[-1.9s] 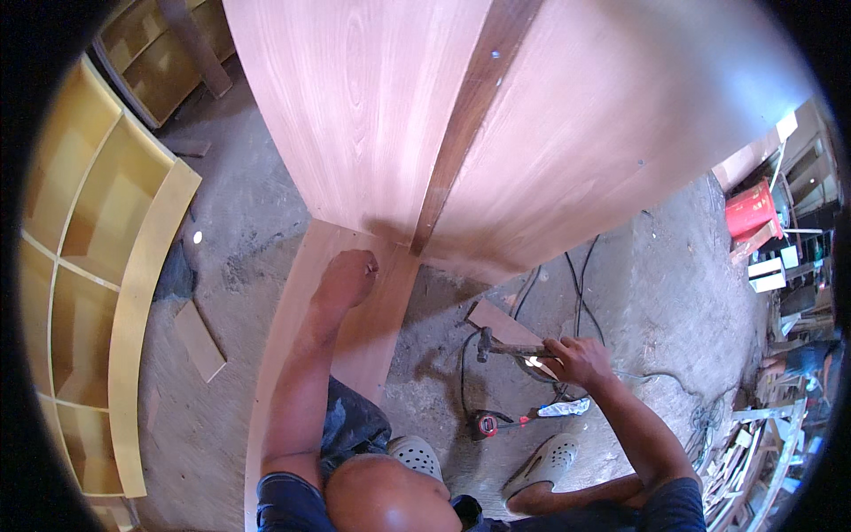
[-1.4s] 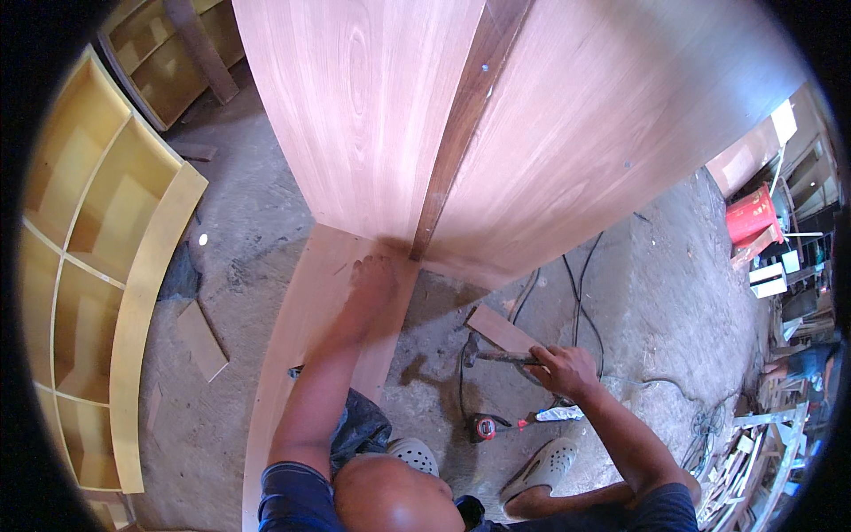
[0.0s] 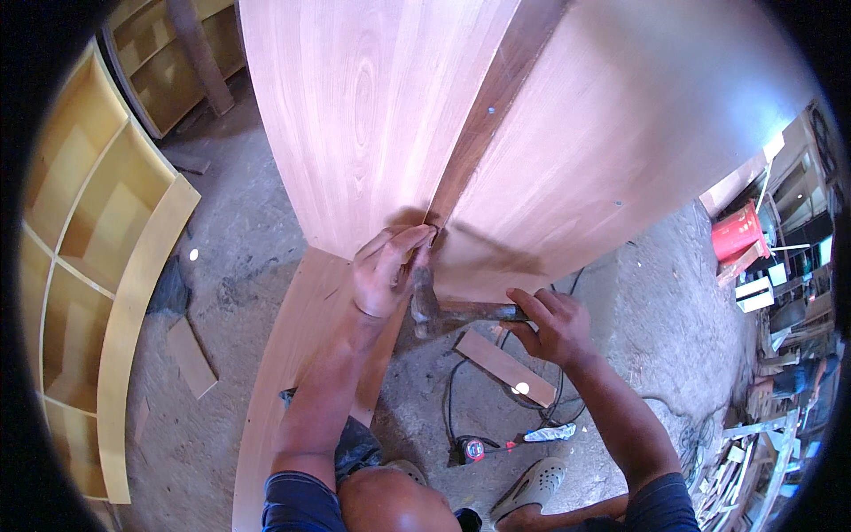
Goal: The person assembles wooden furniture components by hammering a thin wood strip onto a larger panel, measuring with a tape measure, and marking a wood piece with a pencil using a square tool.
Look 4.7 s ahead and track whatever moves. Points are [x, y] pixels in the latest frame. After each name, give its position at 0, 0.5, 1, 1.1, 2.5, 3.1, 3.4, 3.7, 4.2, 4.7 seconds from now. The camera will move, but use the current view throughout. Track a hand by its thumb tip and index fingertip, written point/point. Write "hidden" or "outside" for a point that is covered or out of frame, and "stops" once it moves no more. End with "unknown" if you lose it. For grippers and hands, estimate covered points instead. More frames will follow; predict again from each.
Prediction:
hammer: [459, 315] [472, 279] [481, 339] [473, 268] [456, 303] [449, 318] [465, 274] [461, 282] [455, 273] [436, 351]
left hand: [424, 240]/[421, 228] [426, 240]/[426, 218] [423, 242]/[408, 218] [421, 248]/[401, 229] [424, 258]/[406, 248] [429, 261]/[415, 248] [420, 257]/[408, 249] [422, 258]/[410, 250] [422, 261]/[411, 252] [427, 256]/[413, 249]
right hand: [509, 324]/[515, 293] [520, 300]/[528, 267] [534, 320]/[527, 292] [530, 296]/[530, 266] [517, 308]/[524, 278] [510, 333]/[525, 301] [515, 308]/[530, 283] [513, 322]/[525, 292] [513, 303]/[528, 278] [511, 337]/[511, 309]

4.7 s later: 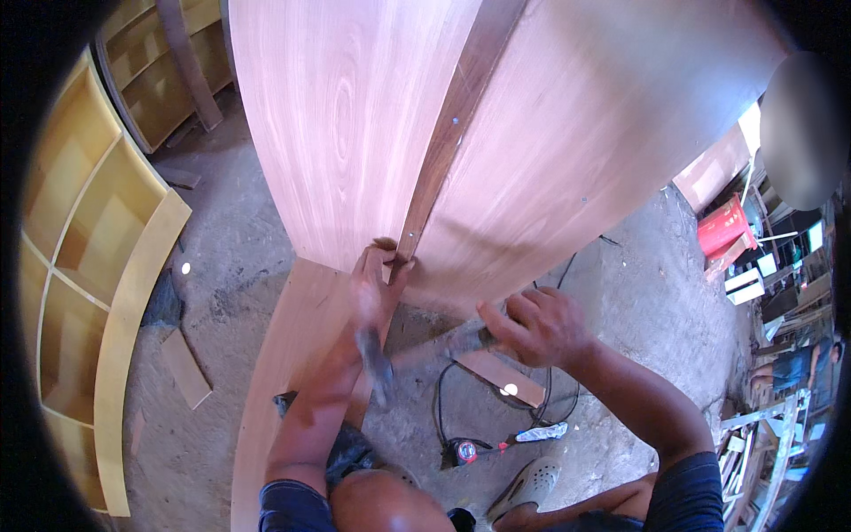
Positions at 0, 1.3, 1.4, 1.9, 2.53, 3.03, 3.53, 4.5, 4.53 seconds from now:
hammer: [419, 352] [482, 334] [490, 357] [491, 370] [525, 348] stops
left hand: [409, 264]/[395, 257] [413, 237]/[400, 239] [415, 221]/[401, 230] [330, 292]/[320, 281] [326, 304]/[325, 302] [315, 309]/[317, 304] [437, 372]/[432, 360] [309, 439]/[320, 420] [314, 438]/[327, 421]
right hand: [491, 336]/[489, 309] [519, 355]/[515, 323] [522, 372]/[519, 347] [521, 380]/[519, 369] [557, 366]/[552, 355] [549, 378]/[549, 368] [449, 355]/[444, 364] [530, 349]/[531, 337] [529, 349]/[530, 338]

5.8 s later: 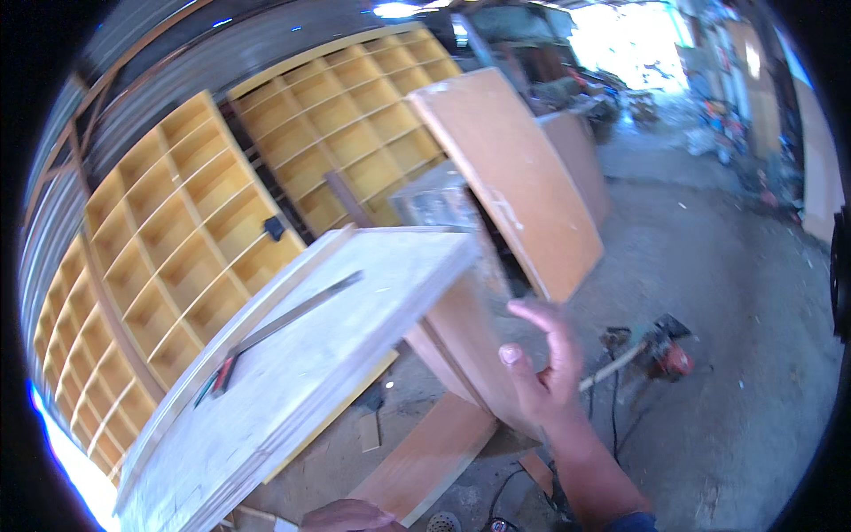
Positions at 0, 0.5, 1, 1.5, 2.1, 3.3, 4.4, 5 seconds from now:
dark green pencil: [206, 388] [206, 388] [211, 373] [192, 379] [193, 382] outside [390, 508] [385, 525]
long thin wood strip: [233, 332] [233, 332] [233, 332] [173, 394] [179, 388] [487, 484] [457, 464] [423, 492]
left hand: outside/[382, 513] [174, 491]/[173, 486] [210, 385]/[206, 380] [200, 399]/[190, 387] [202, 399]/[192, 388] outside/[405, 512] [394, 516]/[391, 503] [393, 530]/[389, 518]
right hand: [498, 345]/[510, 306] [376, 357]/[404, 290] [382, 336]/[406, 288] [387, 327]/[405, 288] [388, 326]/[401, 289] [377, 325]/[383, 295] [463, 449]/[464, 447] [457, 453]/[461, 455]

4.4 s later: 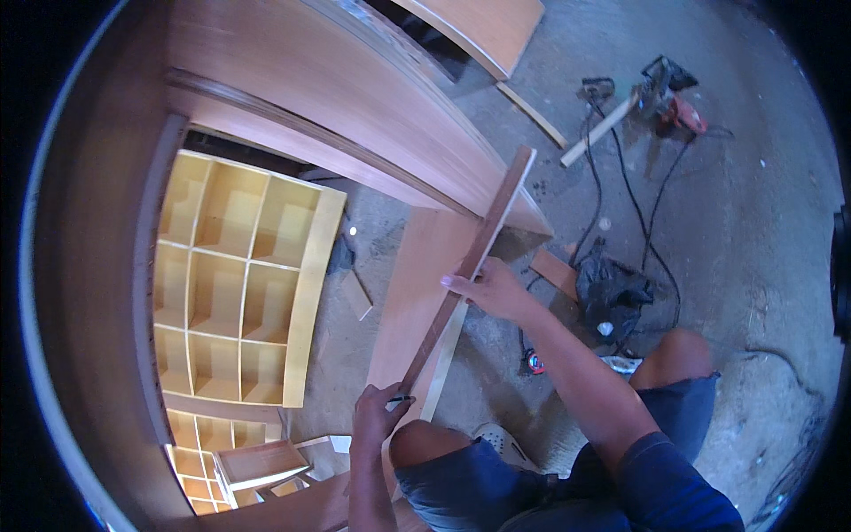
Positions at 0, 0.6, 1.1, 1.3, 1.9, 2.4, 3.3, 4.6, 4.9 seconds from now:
dark green pencil: [399, 399] [409, 407] [418, 429] [421, 426] [419, 421] [416, 419] [413, 420] [421, 428] [422, 426]
long thin wood strip: [441, 319] [426, 357] [443, 384] [458, 386] [448, 383] [434, 369] [427, 357] [440, 366] [444, 366]
left hand: [410, 403]/[400, 388] [425, 408]/[414, 395] [432, 429]/[419, 415] [432, 426]/[418, 412] [429, 420]/[416, 407] [431, 415]/[422, 407] [429, 416]/[419, 410] [437, 425]/[425, 418] [439, 422]/[425, 413]
right hand: [448, 285]/[449, 279] [448, 288]/[456, 287] [451, 264]/[462, 254] [472, 247]/[479, 241] [461, 251]/[465, 246] [444, 274]/[457, 277] [436, 276]/[450, 284] [457, 291]/[470, 294] [457, 298]/[471, 296]

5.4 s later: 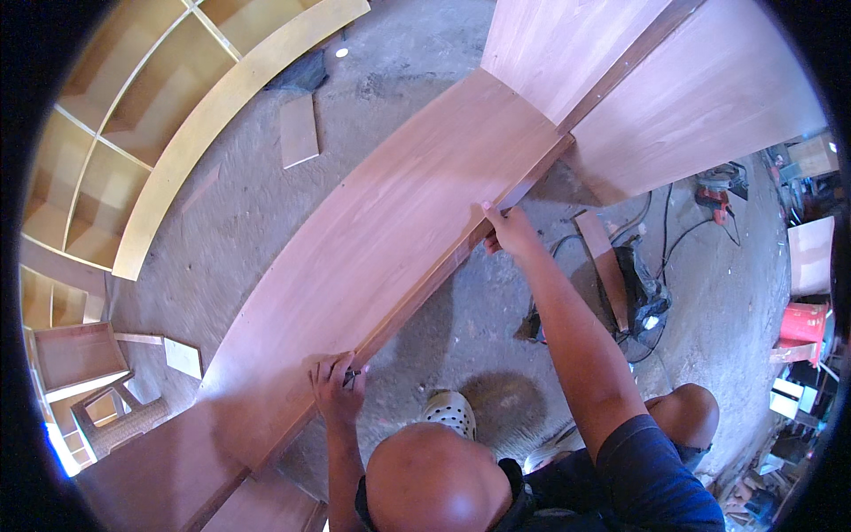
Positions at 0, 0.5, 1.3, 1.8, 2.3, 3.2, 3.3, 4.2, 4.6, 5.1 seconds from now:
dark green pencil: [351, 376] [356, 365] [396, 298] [489, 243] [542, 238] [528, 209] [528, 211] [521, 223] [653, 244] hidden
long thin wood strip: [422, 291] [408, 314] [385, 342] [400, 329] [432, 293] [442, 290] [442, 291] [436, 284] [415, 283] [425, 257]
left hand: [363, 371]/[351, 355] [373, 366]/[346, 347] [376, 362]/[337, 339] [379, 363]/[364, 350] [384, 359]/[369, 347] [379, 356]/[376, 346] [381, 356]/[377, 346] [382, 351]/[374, 335] [373, 348]/[364, 333] [367, 347]/[359, 334]
right hand: [482, 201]/[485, 217] [448, 238]/[464, 224] [406, 303]/[400, 296] [489, 242]/[494, 236] [549, 223]/[545, 227] [508, 210]/[515, 213] [509, 213]/[515, 215] [514, 225]/[517, 219] [640, 264]/[642, 246] [656, 307]/[652, 292]

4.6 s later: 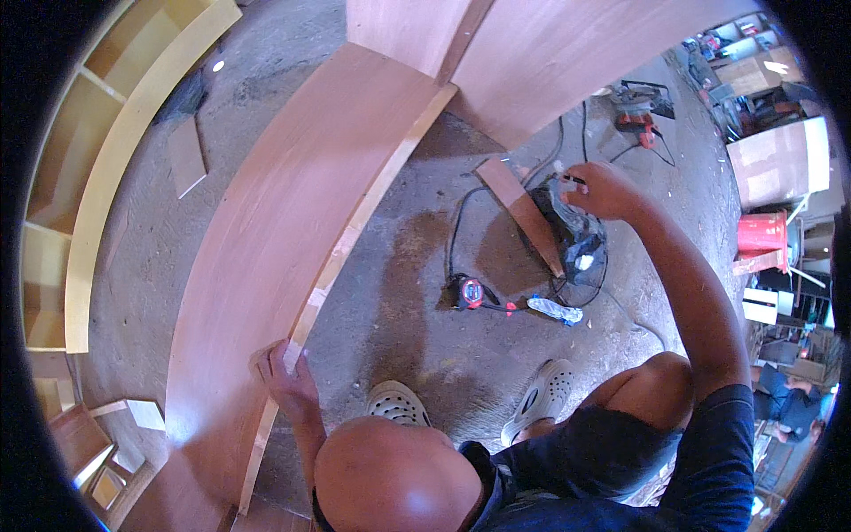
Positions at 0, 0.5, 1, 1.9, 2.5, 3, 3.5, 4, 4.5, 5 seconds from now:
long thin wood strip: [326, 277] [332, 247] [375, 247] [673, 92] [673, 92] [673, 92] [673, 92] [673, 92] [673, 92] [394, 284]
short wood strip: hidden hidden [553, 52] [553, 52] [541, 39] [557, 72] [575, 86] [645, 100] [666, 115] [667, 132]
medium pale-edged wood strip: hidden [578, 92] [578, 92] [578, 92] [578, 92] [592, 101] [591, 102] [629, 102] [659, 133] [658, 140]
left hand: [299, 354]/[285, 342] [295, 355]/[283, 343] [323, 358]/[312, 343] unknown
right hand: [561, 203]/[561, 183] [593, 245]/[585, 230] [605, 252]/[597, 245] [556, 182]/[557, 178] [512, 102]/[517, 86] [531, 140]/[538, 135] [562, 149]/[572, 147] [593, 150]/[585, 164] [596, 181]/[588, 184] [602, 182]/[593, 184]

